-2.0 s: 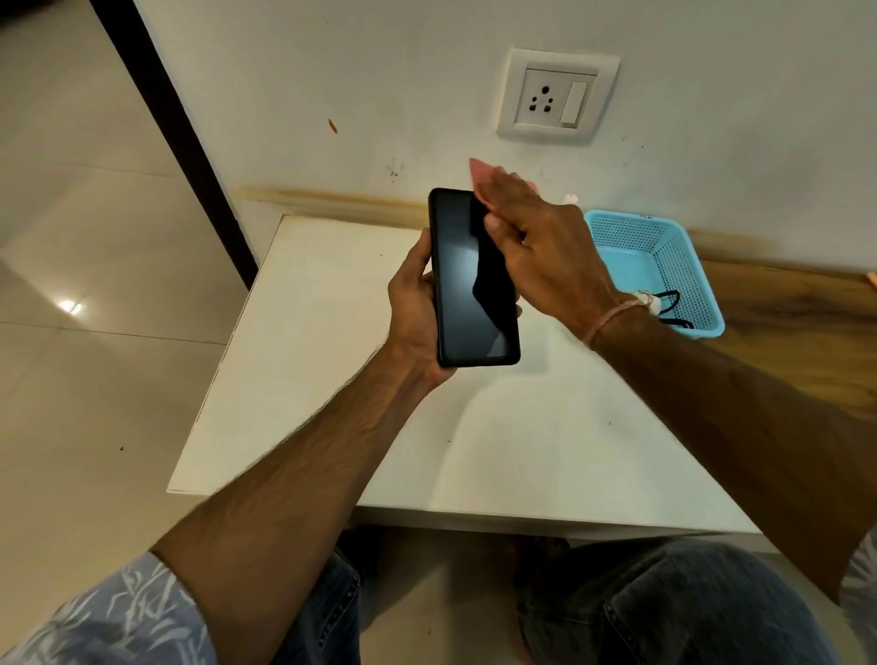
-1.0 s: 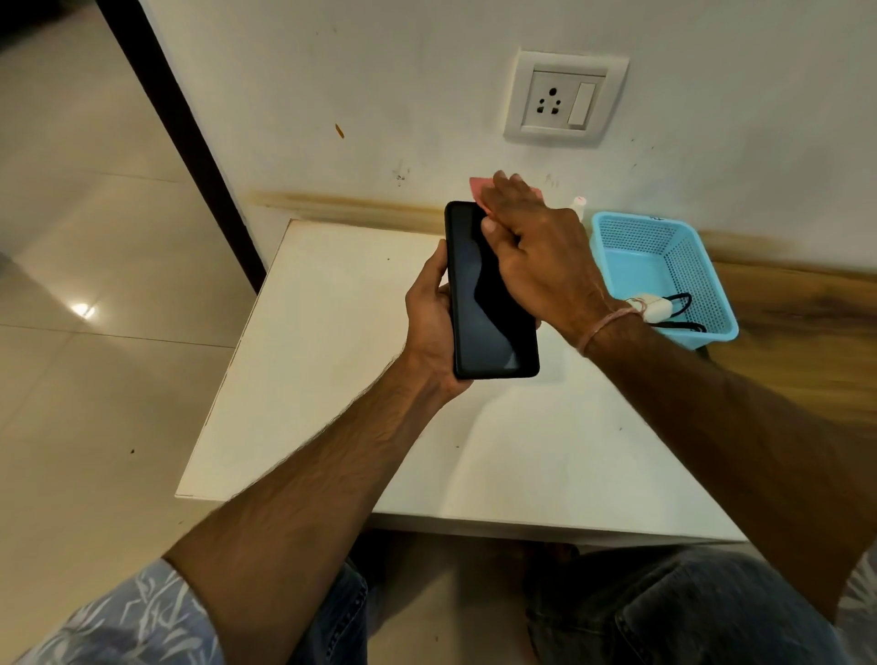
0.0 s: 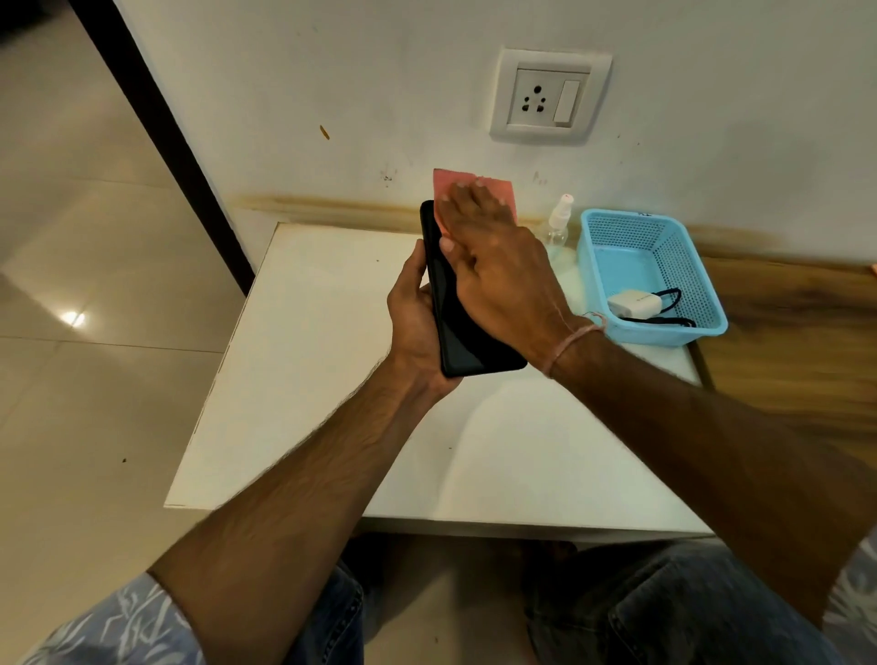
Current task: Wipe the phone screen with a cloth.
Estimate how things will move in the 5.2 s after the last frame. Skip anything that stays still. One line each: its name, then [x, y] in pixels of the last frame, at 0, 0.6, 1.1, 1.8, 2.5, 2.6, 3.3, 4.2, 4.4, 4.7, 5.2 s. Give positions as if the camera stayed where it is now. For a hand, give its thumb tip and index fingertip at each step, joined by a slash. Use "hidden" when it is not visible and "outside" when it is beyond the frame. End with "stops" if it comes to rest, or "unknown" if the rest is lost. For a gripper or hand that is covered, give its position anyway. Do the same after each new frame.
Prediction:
black smartphone: [456, 304] [453, 291] [460, 297] [460, 283] [452, 281] [454, 265] [456, 271] [470, 292] [443, 221] [470, 304] [471, 304]
pink cleaning cloth: [473, 189] [480, 218] [489, 237] [488, 345] [449, 345] [452, 309] [458, 322] [485, 205] [463, 236] [484, 203] [489, 211]
left hand: [434, 247]/[489, 251] [428, 250]/[485, 258] [435, 258]/[495, 266] [427, 254]/[496, 269] [414, 248]/[484, 268] [425, 252]/[484, 267] [420, 243]/[489, 262] [443, 250]/[493, 248] [436, 259]/[480, 256] [446, 254]/[495, 254] [433, 249]/[484, 253]
right hand: [446, 244]/[444, 196] [472, 273]/[474, 225] [483, 282]/[488, 235] [454, 405]/[459, 351] [427, 411]/[427, 353] [431, 353]/[433, 298] [431, 375]/[437, 319] [471, 231]/[471, 199] [442, 274]/[449, 234] [475, 234]/[483, 193] [479, 247]/[487, 203]

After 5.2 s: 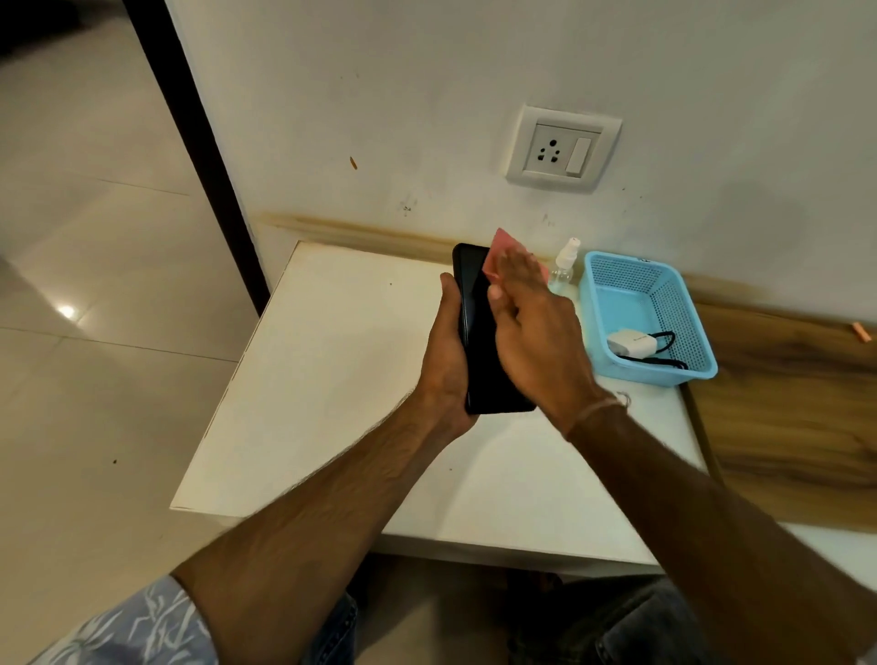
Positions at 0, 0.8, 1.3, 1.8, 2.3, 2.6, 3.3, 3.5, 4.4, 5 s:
black smartphone: [482, 333] [497, 259] [463, 374] [472, 339] [477, 329] [466, 261] [455, 301] [458, 316] [467, 312] [479, 278]
pink cleaning cloth: [506, 251] [470, 271] [484, 249] [503, 240] [511, 253] [454, 291] [484, 353] [504, 298] [511, 333] [492, 314]
left hand: [451, 280]/[497, 287] [445, 295]/[489, 292] [445, 284]/[500, 281] [454, 285]/[505, 288] [448, 281]/[506, 290] [434, 285]/[498, 290] [426, 266]/[492, 286] [444, 277]/[508, 293] [445, 275]/[509, 297] [449, 280]/[516, 305]
right hand: [494, 282]/[504, 243] [451, 319]/[447, 275] [458, 290]/[461, 243] [473, 276]/[478, 235] [495, 288]/[499, 246] [443, 349]/[434, 305] [484, 404]/[472, 356] [485, 345]/[488, 299] [501, 383]/[495, 333] [465, 378]/[462, 328]

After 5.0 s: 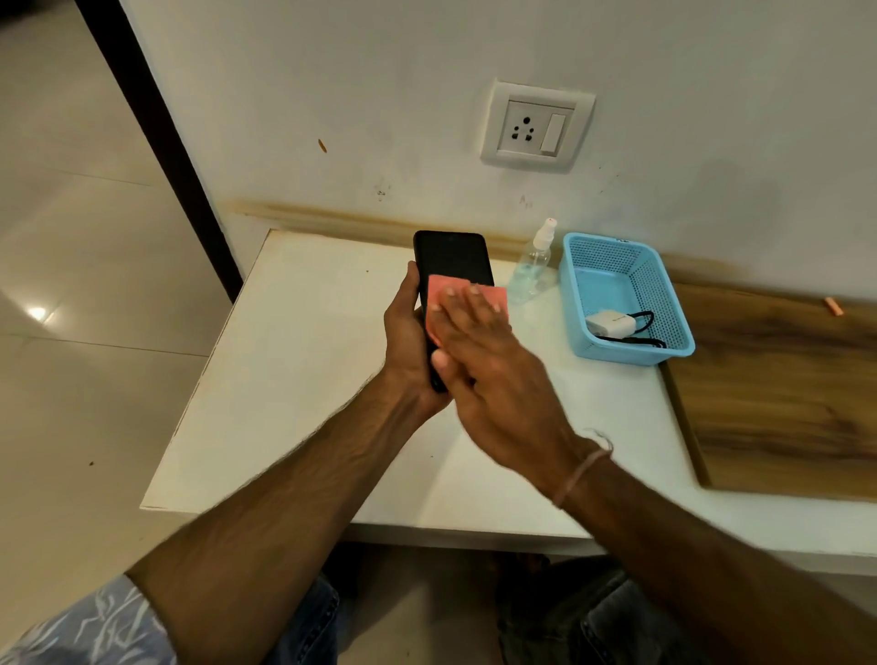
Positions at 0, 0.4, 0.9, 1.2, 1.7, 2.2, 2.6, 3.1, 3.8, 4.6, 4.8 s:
black smartphone: [454, 261] [453, 253] [448, 358] [448, 289] [455, 335] [459, 285] [454, 328] [442, 284] [450, 305] [461, 307] [469, 301]
pink cleaning cloth: [466, 296] [461, 288] [454, 247] [451, 344] [470, 225] [458, 333] [473, 237] [448, 332] [521, 295] hidden hidden
right hand: [440, 362]/[436, 311] [456, 330]/[445, 283] [441, 301]/[431, 252] [456, 408]/[438, 355] [451, 267]/[447, 226] [456, 386]/[441, 337] [456, 280]/[451, 239] [441, 393]/[426, 345] [544, 314]/[528, 294] [517, 306]/[486, 320] [519, 304]/[495, 292]

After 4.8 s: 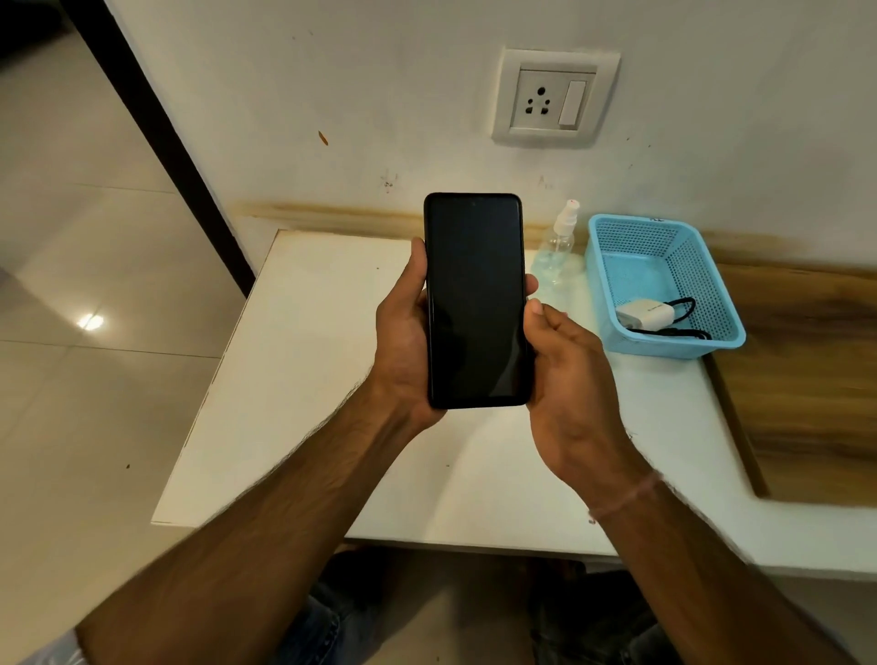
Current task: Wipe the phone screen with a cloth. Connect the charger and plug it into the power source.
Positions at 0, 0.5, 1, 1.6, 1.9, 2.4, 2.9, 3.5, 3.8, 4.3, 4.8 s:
black smartphone: hidden [512, 273] [522, 277] [535, 277] [497, 311] [485, 341] [486, 347] [569, 454] stops
white charger with black cable: [645, 315] [645, 315] [645, 315] [645, 315] [645, 315] [645, 315] [645, 315] [645, 315] [645, 315] [655, 305] [675, 270]
left hand: [427, 250]/[511, 267] [431, 241]/[513, 252] [432, 241]/[512, 254] [428, 246]/[484, 266] [427, 274]/[455, 293] [413, 289]/[440, 313] [419, 290]/[436, 326] [639, 280]/[624, 267] [679, 308]/[647, 299] [653, 310]/[638, 303] [677, 286]/[667, 267]
right hand: [534, 299]/[506, 287] [559, 316]/[526, 296] [564, 317]/[536, 292] [527, 302]/[499, 303] [501, 315]/[482, 322] [495, 338]/[494, 336] [484, 341]/[485, 333] [661, 278]/[659, 256] [661, 324]/[650, 294] [649, 319]/[646, 306] [665, 290]/[667, 267]

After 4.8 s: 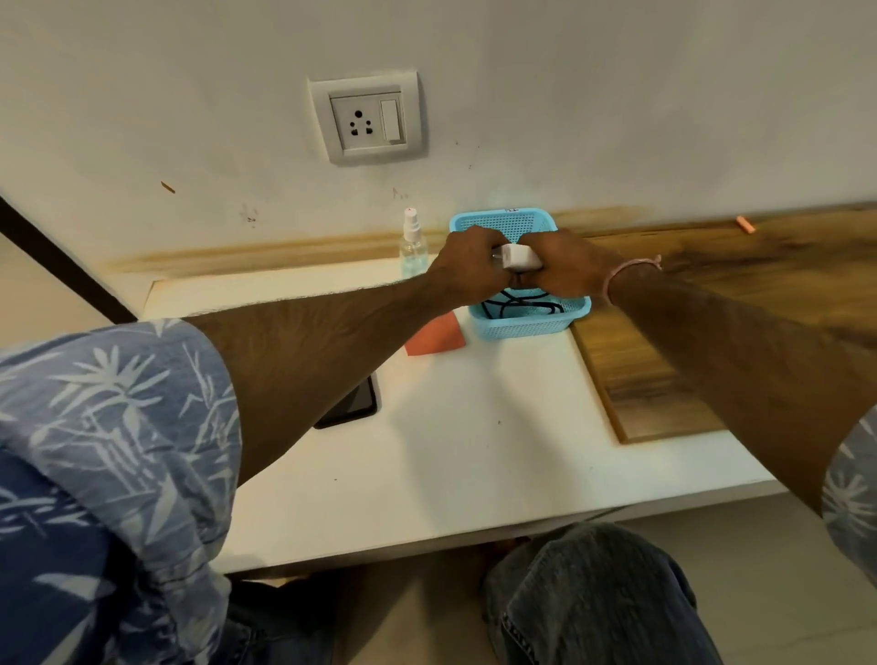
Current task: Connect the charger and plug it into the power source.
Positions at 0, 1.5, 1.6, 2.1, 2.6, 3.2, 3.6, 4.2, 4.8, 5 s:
white charger with black cable: [518, 256] [403, 249] [397, 247] [298, 223] [177, 169] [255, 194] [303, 192] [357, 162] [368, 155] [370, 152]
left hand: [515, 272]/[507, 256] [388, 252]/[403, 257] [381, 249]/[395, 254] [282, 225]/[296, 231] [98, 144]/[140, 155] [216, 168]/[257, 183] [270, 186]/[310, 186] [345, 182]/[347, 178] [362, 176]/[356, 170] [360, 168]/[355, 166]
right hand: [510, 277]/[513, 255] [486, 292]/[492, 292] [495, 263]/[494, 268] [535, 282]/[533, 281] [554, 374]/[558, 366] [497, 312]/[515, 312] [318, 165]/[333, 193] [358, 155]/[374, 164] [369, 144]/[388, 153] [369, 139]/[389, 150]

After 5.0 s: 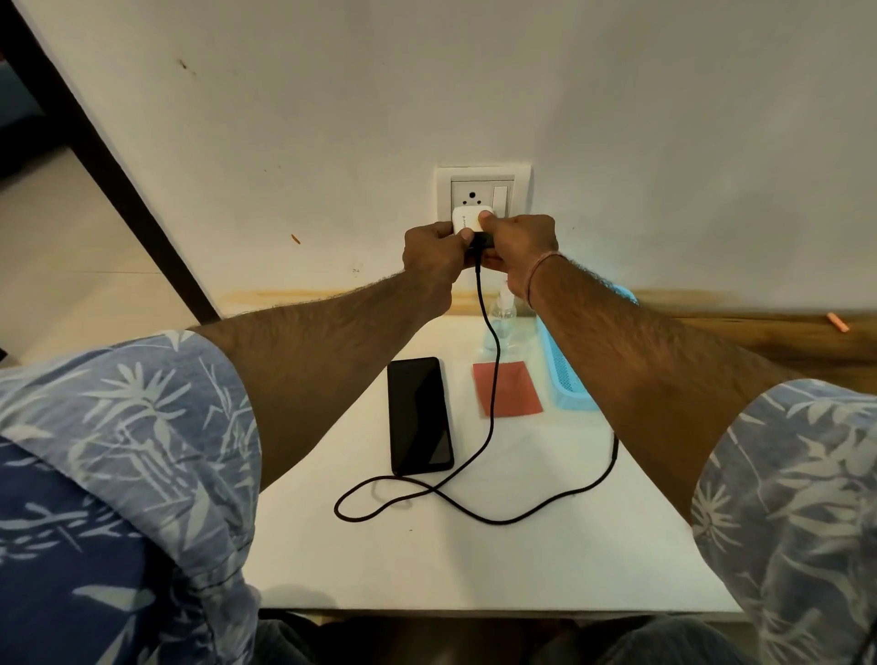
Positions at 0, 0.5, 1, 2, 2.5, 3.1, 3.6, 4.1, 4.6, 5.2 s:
black smartphone: [419, 415] [419, 415] [419, 415] [418, 439] [418, 397] [407, 391] stops
white charger with black cable: [473, 224] [472, 219] [474, 219] [472, 219] [473, 227] [460, 243] [454, 245] stops
left hand: [467, 240]/[460, 236] [466, 230]/[453, 230] [469, 230]/[455, 233] [391, 438]/[452, 424] [409, 435]/[429, 362] [430, 437]/[404, 358] stops
right hand: [480, 216]/[493, 225] [477, 207]/[494, 216] [481, 207]/[491, 220] [611, 438]/[627, 460] [572, 403]/[583, 400] [459, 389]/[461, 391] [436, 381]/[434, 382] [428, 375]/[430, 375] [421, 375]/[426, 362] [427, 369]/[431, 361]

